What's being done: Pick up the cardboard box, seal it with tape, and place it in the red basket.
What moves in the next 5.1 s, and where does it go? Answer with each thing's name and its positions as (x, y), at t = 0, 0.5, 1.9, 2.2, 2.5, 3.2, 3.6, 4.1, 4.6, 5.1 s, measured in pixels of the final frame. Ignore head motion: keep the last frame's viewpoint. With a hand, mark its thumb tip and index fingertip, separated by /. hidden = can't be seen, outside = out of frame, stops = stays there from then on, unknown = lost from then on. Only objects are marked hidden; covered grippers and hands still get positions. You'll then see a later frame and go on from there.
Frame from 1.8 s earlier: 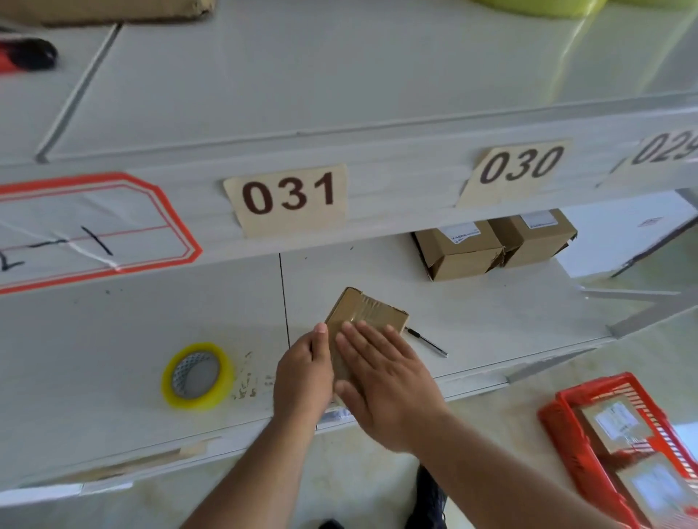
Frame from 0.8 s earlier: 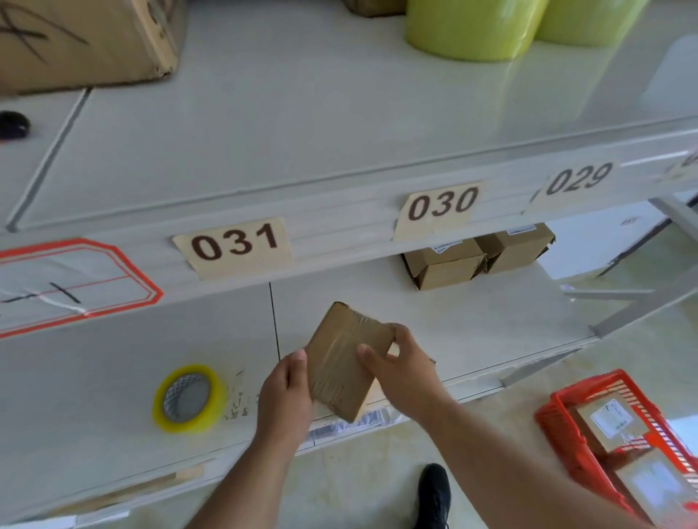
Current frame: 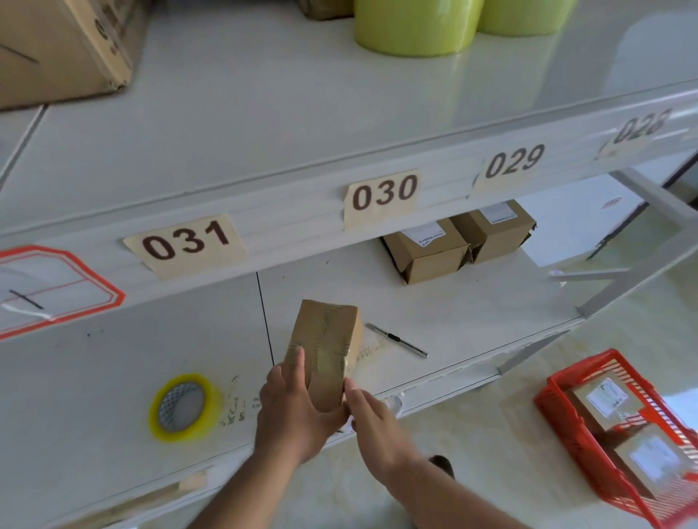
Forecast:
cardboard box with shipping label: (325, 351) (479, 360) outside (682, 404) (638, 397) (623, 398) (613, 407) stops
left hand: (356, 398)/(297, 345) (490, 463)/(451, 364) outside (660, 391)/(659, 379) (621, 388)/(625, 377) (608, 388)/(607, 370) (674, 374)/(656, 355) outside (607, 355)/(553, 332) (465, 320)/(425, 307)
right hand: (350, 384)/(324, 392) (489, 382)/(470, 369) outside outside (663, 418)/(660, 410) (643, 426)/(643, 425) outside outside outside/(655, 315) (546, 281)/(534, 278)

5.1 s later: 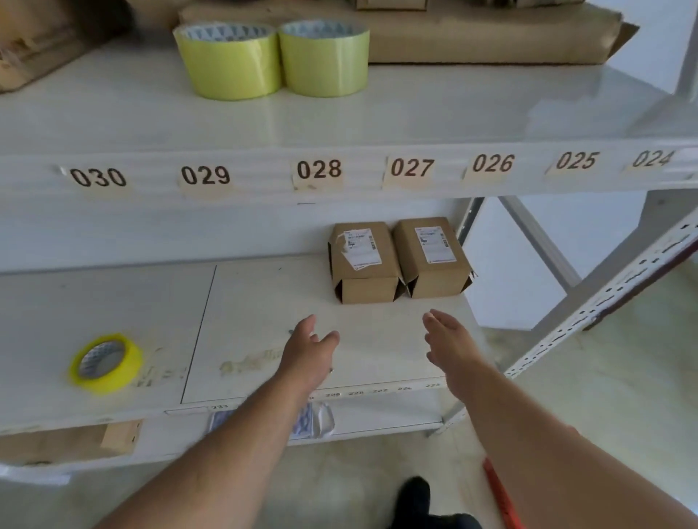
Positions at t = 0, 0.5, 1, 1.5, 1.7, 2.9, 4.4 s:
cardboard box with shipping label and small hole: (364, 261) (364, 267) (322, 282) (239, 358) (243, 360) (242, 350) (225, 342)
left hand: (334, 331)/(313, 315) (360, 284)/(361, 273) (303, 310)/(303, 287) (201, 412)/(208, 392) (191, 396)/(191, 396) (215, 386)/(225, 380) (212, 369)/(206, 349)
right hand: (425, 315)/(428, 314) (393, 280)/(392, 279) (345, 307)/(342, 296) (249, 405)/(251, 389) (272, 381)/(272, 380) (251, 366)/(245, 356) (226, 367)/(245, 360)

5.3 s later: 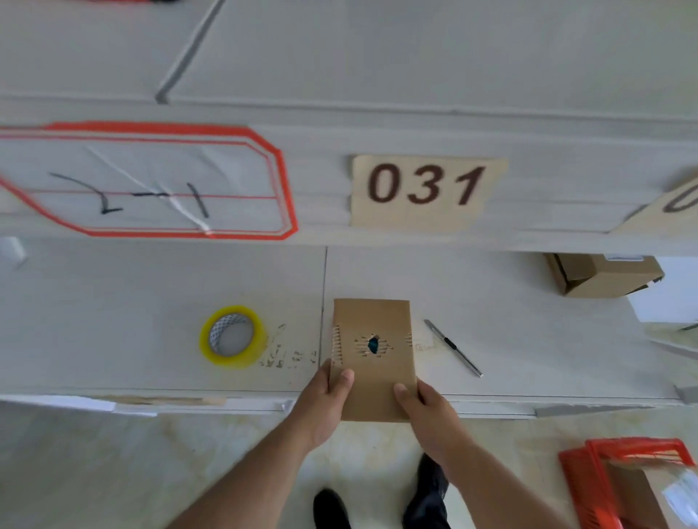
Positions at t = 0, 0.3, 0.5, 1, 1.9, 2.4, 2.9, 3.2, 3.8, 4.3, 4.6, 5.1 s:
yellow tape roll: (233, 336) (233, 336) (226, 332) (288, 401) (492, 433) (441, 384) (479, 354) (474, 355) (473, 357) (467, 364) stops
left hand: (352, 363)/(354, 357) (254, 369)/(240, 343) (233, 360)/(239, 334) (293, 413)/(280, 392) (387, 433)/(404, 450) (319, 372)/(334, 384) (282, 337)/(293, 343) (289, 332)/(301, 340) (297, 335)/(306, 339) (318, 338)/(321, 343) (325, 345)/(330, 344) (330, 350)/(326, 331)
right hand: (399, 386)/(394, 385) (426, 379)/(437, 367) (448, 375)/(457, 357) (282, 439)/(294, 426) (464, 439)/(501, 436) (413, 384)/(455, 377) (417, 322)/(465, 335) (415, 326)/(463, 339) (415, 331)/(463, 340) (413, 335)/(457, 343) stops

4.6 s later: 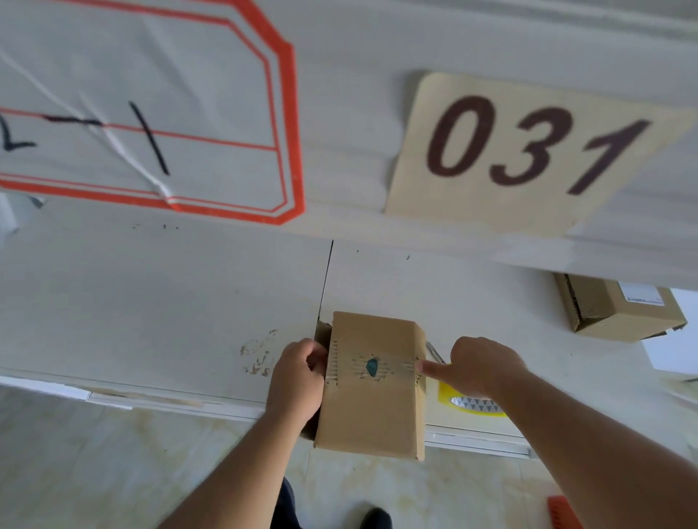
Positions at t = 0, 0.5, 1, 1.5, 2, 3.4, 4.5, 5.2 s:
cardboard box with shipping label and small hole: (371, 382) (372, 383) (371, 384) (369, 386) (322, 376) (314, 351) (345, 390) (353, 382)
yellow tape roll: (473, 398) (472, 400) (472, 403) (473, 403) (372, 377) (414, 389) (347, 366) (461, 415)
left hand: (321, 358)/(326, 357) (326, 364)/(323, 343) (331, 365)/(321, 378) (332, 388)/(340, 380) (263, 360)/(266, 351) (337, 386)/(278, 319) (300, 363)/(309, 346) (303, 367)/(319, 351)
right hand: (418, 359)/(463, 372) (415, 361)/(461, 375) (416, 360)/(462, 376) (411, 361)/(459, 376) (330, 328)/(356, 327) (355, 349)/(401, 358) (311, 326)/(354, 348) (402, 370)/(444, 379)

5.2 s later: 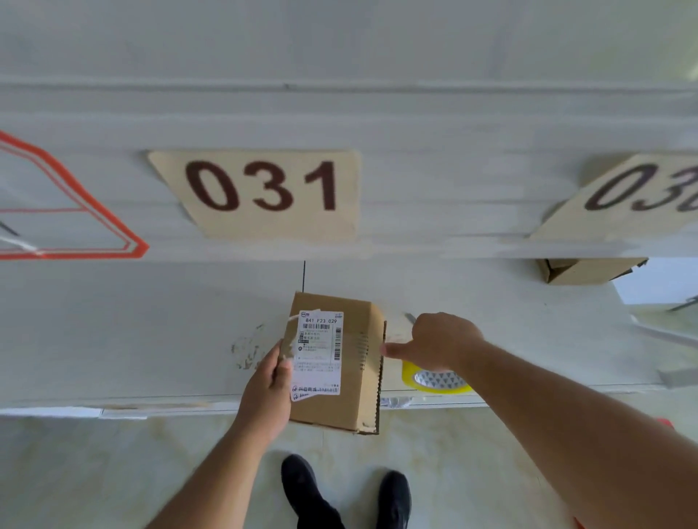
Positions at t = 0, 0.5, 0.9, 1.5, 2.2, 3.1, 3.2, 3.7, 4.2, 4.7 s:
cardboard box with shipping label and small hole: (334, 362) (331, 358) (353, 359) (337, 361) (340, 347) (359, 373) (352, 369) (342, 365) (347, 340) (357, 347)
yellow tape roll: (438, 376) (425, 382) (422, 352) (359, 345) (447, 376) (415, 373) (402, 366) (368, 351) (357, 358) (359, 360)
thin black pen: (410, 317) (410, 317) (410, 317) (410, 317) (410, 317) (410, 317) (410, 317) (410, 317) (410, 317) (430, 328)
left hand: (287, 356)/(301, 338) (361, 383)/(315, 344) (355, 386)/(345, 362) (374, 390)/(298, 327) (373, 388)/(302, 323) (342, 368)/(344, 335) (325, 357)/(327, 326) (322, 351)/(293, 332) (306, 342)/(293, 317) (373, 324)/(354, 314)
right hand: (379, 343)/(421, 345) (367, 347)/(411, 364) (370, 315)/(413, 331) (314, 307)/(351, 320) (395, 343)/(426, 344) (384, 334)/(421, 349) (376, 335)/(397, 350) (345, 307)/(367, 325) (354, 309)/(371, 356) (441, 326)/(447, 342)

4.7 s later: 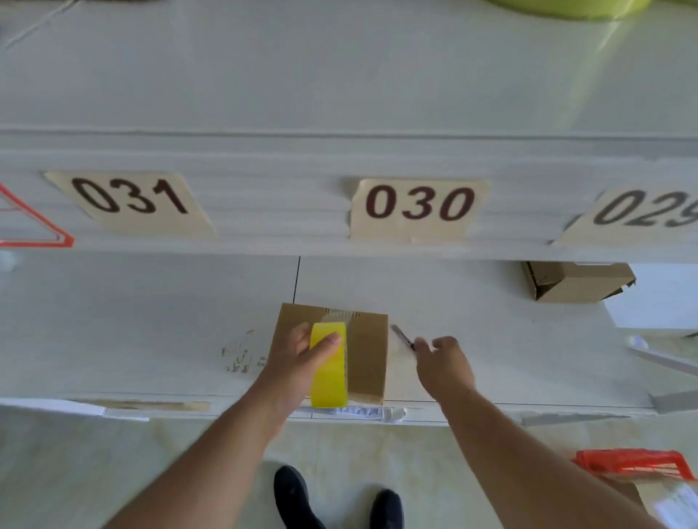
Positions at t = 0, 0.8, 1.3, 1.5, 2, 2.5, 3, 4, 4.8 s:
cardboard box with shipping label and small hole: (330, 354) (330, 354) (330, 354) (330, 354) (330, 354) (330, 354) (327, 350) (341, 354) (371, 341)
yellow tape roll: (328, 364) (329, 363) (327, 364) (327, 365) (324, 368) (325, 375) (323, 370) (274, 393) (280, 487)
thin black pen: (405, 338) (379, 312) (360, 321) (356, 322) (357, 327) (432, 343) (436, 354) stops
left hand: (341, 330)/(329, 321) (344, 336)/(345, 324) (337, 341)/(342, 328) (334, 341)/(341, 328) (334, 347)/(340, 330) (334, 358)/(338, 332) (327, 354)/(332, 330) (265, 369)/(270, 342) (256, 401)/(235, 371)
right hand: (418, 337)/(425, 354) (386, 323)/(391, 341) (377, 311)/(403, 331) (372, 314)/(395, 330) (368, 322)/(386, 329) (456, 351)/(456, 370) (336, 316)/(351, 325) (384, 362)/(369, 353) (255, 467)/(290, 359)

